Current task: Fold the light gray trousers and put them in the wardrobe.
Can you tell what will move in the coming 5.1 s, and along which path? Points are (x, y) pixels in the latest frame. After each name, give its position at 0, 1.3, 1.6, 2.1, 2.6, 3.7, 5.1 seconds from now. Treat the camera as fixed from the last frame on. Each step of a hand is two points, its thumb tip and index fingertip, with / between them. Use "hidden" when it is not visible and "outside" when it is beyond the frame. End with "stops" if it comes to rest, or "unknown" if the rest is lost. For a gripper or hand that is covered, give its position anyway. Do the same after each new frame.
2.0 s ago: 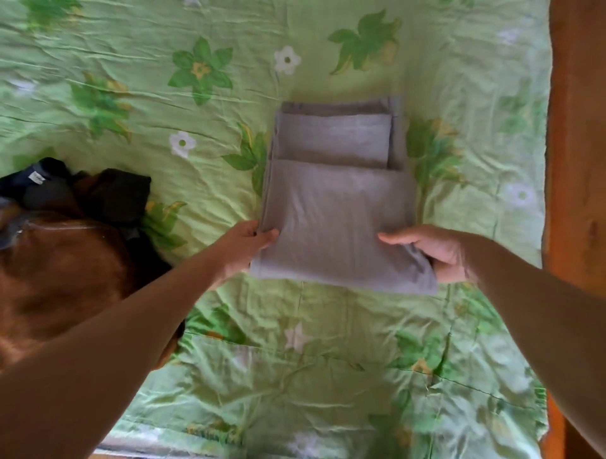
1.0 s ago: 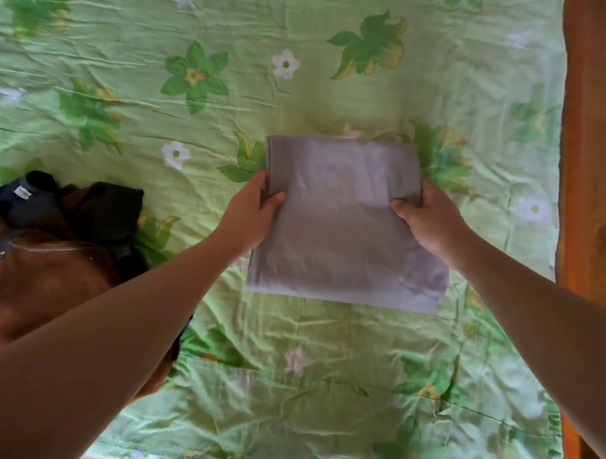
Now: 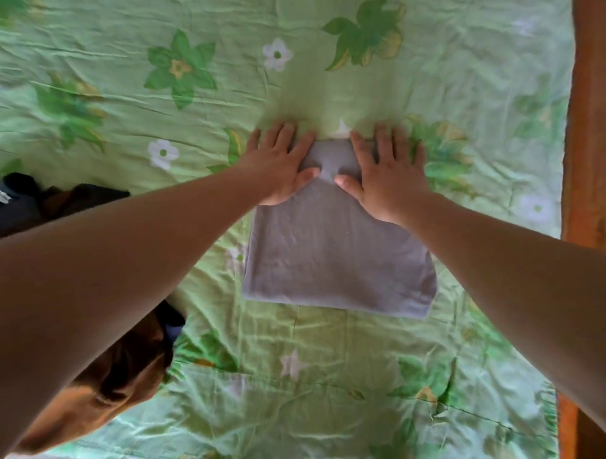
left hand: (315, 170)/(308, 133) (309, 234)/(305, 195) (322, 219)/(315, 176) (313, 192)/(308, 153) (285, 233)/(281, 189) unknown
right hand: (340, 177)/(358, 137) (347, 245)/(358, 210) (335, 221)/(354, 178) (345, 197)/(363, 157) (378, 245)/(394, 214) unknown

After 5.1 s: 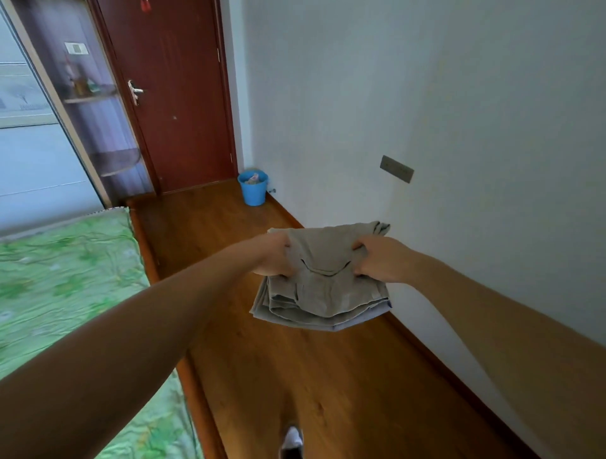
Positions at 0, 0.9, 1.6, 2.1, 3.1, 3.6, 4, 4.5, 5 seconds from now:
light gray trousers: (323, 275) (233, 154) (179, 127) (119, 108) (19, 105) outside outside outside outside
left hand: (294, 271)/(292, 245) (217, 155)/(209, 144) (164, 125)/(152, 121) (107, 108)/(95, 106) (8, 104)/outside outside outside outside outside
right hand: (352, 268)/(350, 250) (247, 146)/(242, 140) (190, 117)/(181, 115) (128, 100)/(119, 99) (23, 95)/(14, 97) outside outside outside outside

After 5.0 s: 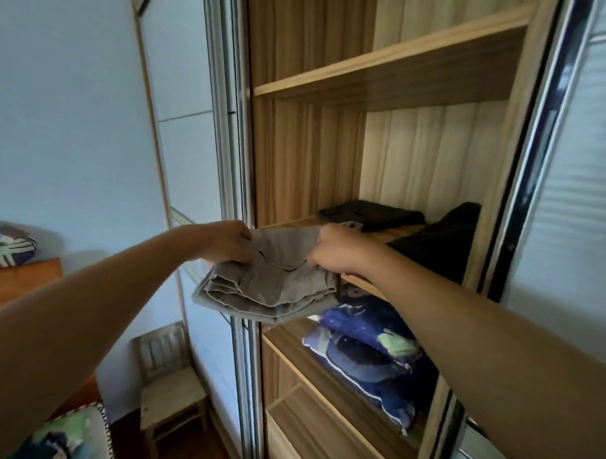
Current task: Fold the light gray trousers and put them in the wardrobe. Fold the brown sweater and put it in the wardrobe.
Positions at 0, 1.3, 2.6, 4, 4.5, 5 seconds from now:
light gray trousers: (277, 272) (357, 201) (353, 199) (324, 201) hidden hidden
left hand: (246, 256)/(248, 245) (347, 196)/(348, 193) (350, 210)/(349, 209) (382, 314)/(382, 311) outside unknown
right hand: (309, 260)/(320, 258) (372, 202)/(385, 204) (364, 215)/(379, 217) (364, 369)/(416, 411) unknown

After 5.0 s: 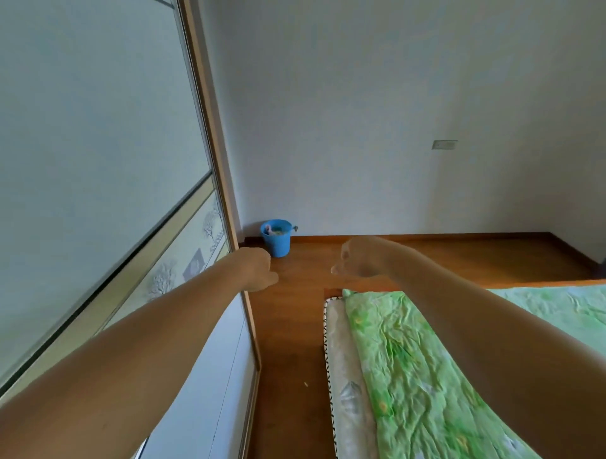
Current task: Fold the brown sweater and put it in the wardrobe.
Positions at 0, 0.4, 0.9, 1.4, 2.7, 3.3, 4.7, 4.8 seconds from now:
left hand: (273, 275)/(265, 280) (280, 220)/(273, 225) (305, 190)/(298, 193) (329, 172)/(326, 175) (447, 154)/(450, 155) (549, 161)/(554, 162) outside outside
right hand: (331, 269)/(344, 259) (323, 218)/(333, 218) (339, 192)/(346, 192) (355, 175)/(362, 177) (460, 157)/(466, 160) (558, 170)/(566, 176) outside outside

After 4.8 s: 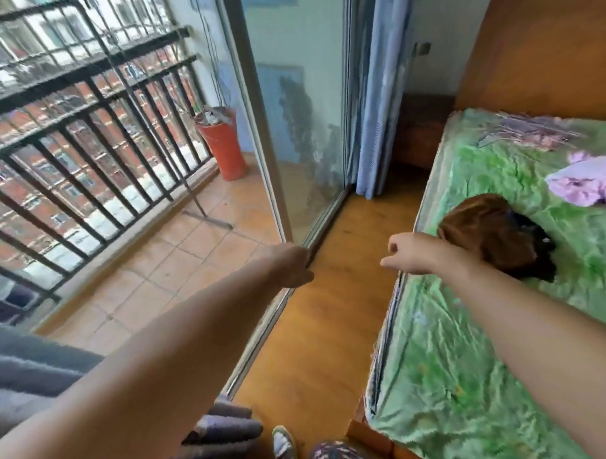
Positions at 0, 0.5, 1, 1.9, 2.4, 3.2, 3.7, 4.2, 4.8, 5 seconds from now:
brown sweater: (483, 232) (483, 232) (483, 232) (478, 239) (479, 229) outside outside outside outside outside
left hand: (311, 274)/(302, 267) (390, 239)/(391, 231) (457, 202)/(460, 201) (493, 210)/(518, 214) (483, 204)/(487, 207) outside outside outside outside outside
right hand: (379, 263)/(392, 259) (454, 270)/(472, 276) (513, 248)/(519, 254) (513, 248)/(532, 256) (503, 232)/(507, 236) outside outside outside outside outside

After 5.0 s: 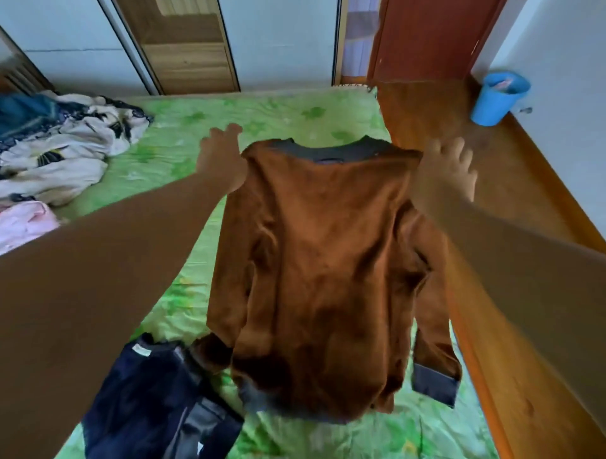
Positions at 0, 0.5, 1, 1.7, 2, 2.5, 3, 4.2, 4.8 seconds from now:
brown sweater: (327, 279) (330, 305) (329, 327) (340, 343) (336, 342) (305, 347) (335, 347) (323, 321) (329, 331)
left hand: (238, 160)/(240, 135) (257, 375)/(258, 350) (237, 385)/(251, 371) (293, 406)/(295, 363) (266, 355)/(262, 337) (246, 363)/(248, 344) (287, 387)/(285, 377) (257, 278)/(254, 270) (278, 325)/(276, 320)
right hand: (430, 175)/(431, 148) (369, 375)/(382, 355) (408, 396)/(405, 387) (346, 404)/(346, 362) (338, 364)/(341, 352) (237, 303)/(253, 315) (341, 362)/(342, 362) (289, 241)/(284, 233) (299, 339)/(304, 347)

